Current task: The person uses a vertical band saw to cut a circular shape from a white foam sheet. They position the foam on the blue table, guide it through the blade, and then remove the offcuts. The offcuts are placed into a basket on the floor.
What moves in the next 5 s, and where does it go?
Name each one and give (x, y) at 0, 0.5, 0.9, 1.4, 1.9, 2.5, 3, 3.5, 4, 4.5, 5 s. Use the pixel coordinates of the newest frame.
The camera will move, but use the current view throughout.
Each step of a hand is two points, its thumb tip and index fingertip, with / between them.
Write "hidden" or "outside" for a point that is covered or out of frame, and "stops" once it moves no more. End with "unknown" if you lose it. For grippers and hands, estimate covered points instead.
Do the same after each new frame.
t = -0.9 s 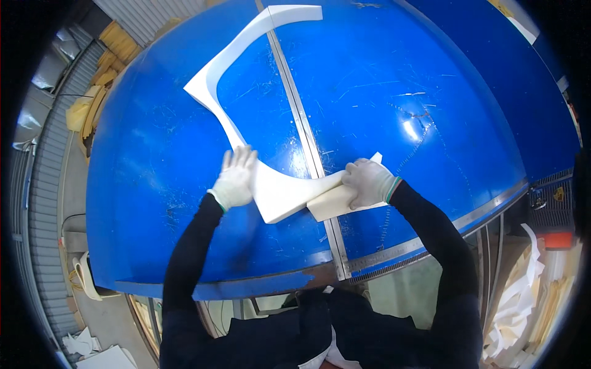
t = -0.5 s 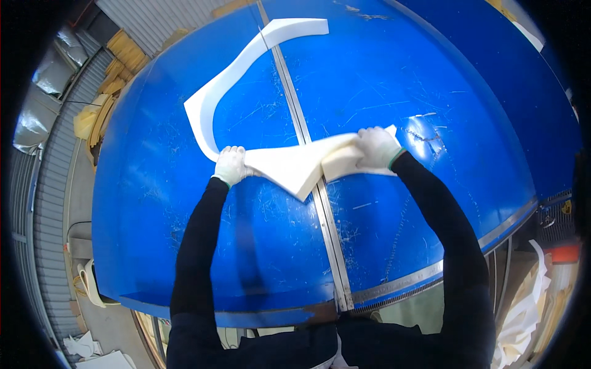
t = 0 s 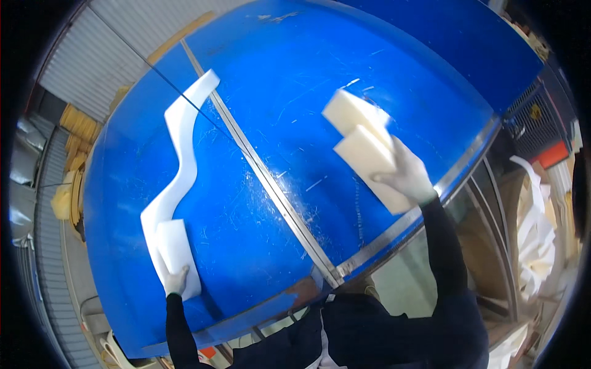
large curved white foam piece: (175, 192) (288, 219) (182, 291) (185, 292) (181, 283) (188, 249) (203, 232) (189, 219) (205, 257) (204, 227) (174, 245)
cream foam offcut bunch: (371, 152) (443, 296) hidden hidden hidden hidden hidden hidden hidden hidden hidden
white foam offcut bunch: hidden hidden hidden hidden hidden hidden (281, 215) (278, 135) (280, 247) (292, 188) (300, 151)
left hand: (187, 264)/(182, 268) (274, 261)/(264, 252) (292, 240)/(285, 223) (246, 240)/(231, 231) (240, 228)/(229, 221) (242, 214)/(221, 211) (283, 229)/(257, 194) (225, 180)/(210, 183) (255, 240)/(242, 228) (246, 239)/(228, 220) (220, 219)/(208, 218)
right hand: (376, 179)/(390, 136) (425, 322)/(450, 311) (494, 325)/(516, 326) (324, 192)/(328, 163) (357, 120)/(372, 90) (279, 138)/(289, 128) (322, 208)/(299, 188) (286, 137)/(295, 119) (333, 237)/(315, 201) (320, 197)/(307, 174) (314, 156)/(333, 138)

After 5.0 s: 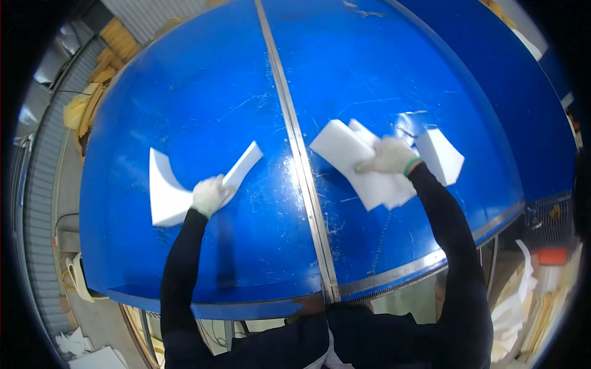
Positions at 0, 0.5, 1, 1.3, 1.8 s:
large curved white foam piece: (177, 201) (266, 252) (274, 179) (254, 167) (310, 203)
white foam offcut bunch: (362, 166) (418, 176) (430, 162) stops
tapered white foam offcut: hidden hidden hidden (346, 135) (358, 227)
left hand: (235, 190)/(222, 184) (287, 226)/(275, 186) (235, 182)/(221, 169) (226, 196)/(216, 181) (274, 181)/(258, 163)
right hand: (361, 168)/(382, 157) (388, 183)/(419, 152) (323, 158)/(334, 144) (355, 149)/(368, 138) (354, 221)/(341, 204)

